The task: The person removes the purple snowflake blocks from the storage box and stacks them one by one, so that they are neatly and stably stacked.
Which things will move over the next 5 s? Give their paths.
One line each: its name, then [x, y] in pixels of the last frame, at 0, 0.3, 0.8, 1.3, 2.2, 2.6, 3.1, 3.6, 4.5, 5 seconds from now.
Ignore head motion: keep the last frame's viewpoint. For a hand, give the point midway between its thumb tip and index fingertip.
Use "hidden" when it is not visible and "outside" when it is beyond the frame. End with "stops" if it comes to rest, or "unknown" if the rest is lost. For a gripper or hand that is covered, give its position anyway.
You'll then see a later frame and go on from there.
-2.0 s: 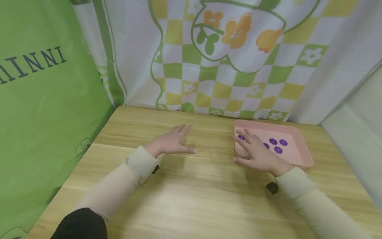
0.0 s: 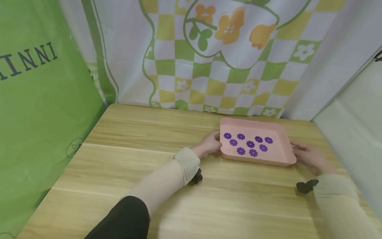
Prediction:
pink plastic tray: [257, 141] [241, 144] [224, 147] [207, 151] [195, 153] stops
purple snowflake block: [269, 140] [254, 141] [239, 145] [225, 148] [213, 150] stops
purple snowflake block: [258, 139] [244, 141] [229, 143] [214, 147] [202, 149] stops
purple snowflake block: [263, 147] [248, 149] [233, 153] [218, 157] [205, 158] stops
purple snowflake block: [253, 153] [238, 155] [221, 159] [206, 163] [192, 165] stops
left hand: [225, 139] [208, 140] [191, 144] [174, 149] [169, 153] [172, 151] stops
right hand: [291, 145] [276, 146] [259, 149] [244, 153] [232, 154] [233, 153] [233, 153] [233, 148] [216, 146] [216, 150]

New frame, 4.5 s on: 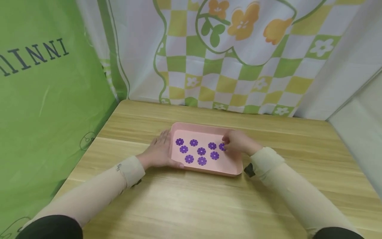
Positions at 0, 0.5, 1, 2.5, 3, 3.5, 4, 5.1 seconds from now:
purple snowflake block: [223, 147] [222, 146] [224, 145] [264, 144] [264, 152] stops
right hand: [226, 144] [225, 148] [227, 147] [269, 144] [269, 151] [269, 151] [268, 151] [260, 143]

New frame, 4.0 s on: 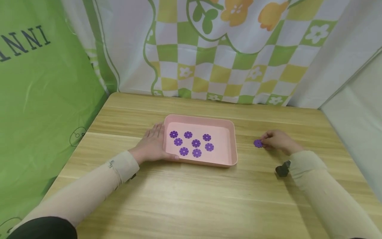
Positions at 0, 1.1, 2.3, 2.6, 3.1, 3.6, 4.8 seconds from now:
purple snowflake block: [207, 137] [207, 137] [207, 137] [207, 137] [206, 138] [206, 138] [214, 129]
right hand: [263, 142] [255, 134] [211, 129] [207, 133] [207, 137] [208, 139] [218, 127]

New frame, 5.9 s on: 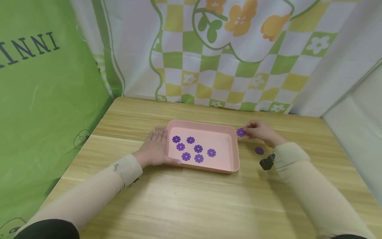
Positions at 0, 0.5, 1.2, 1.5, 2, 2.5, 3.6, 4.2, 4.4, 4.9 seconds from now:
purple snowflake block: [241, 132] [255, 140] [261, 149] stops
right hand: [245, 130] [259, 139] [265, 147] [264, 148] [264, 147] [263, 147] [239, 130] [214, 148] [213, 151] [215, 152]

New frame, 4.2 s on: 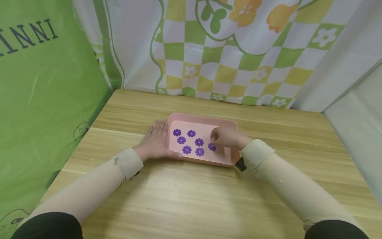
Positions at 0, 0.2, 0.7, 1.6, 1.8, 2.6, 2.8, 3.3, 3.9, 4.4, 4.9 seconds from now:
purple snowflake block: [212, 146] [212, 146] [212, 146] [222, 138] [227, 136] [249, 132] [253, 133] [261, 139] [262, 143] stops
right hand: [215, 142] [214, 146] [216, 147] [226, 136] [231, 133] [254, 130] [258, 130] [265, 137] [267, 141] stops

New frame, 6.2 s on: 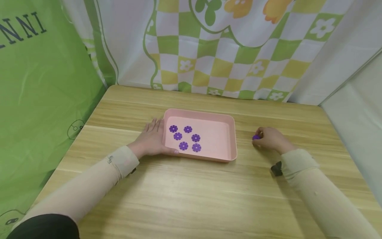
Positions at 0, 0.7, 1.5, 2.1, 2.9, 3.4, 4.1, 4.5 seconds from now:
right hand: [256, 139] [255, 135] [255, 138] [242, 120] [204, 137] [198, 145] [199, 149] [201, 148]

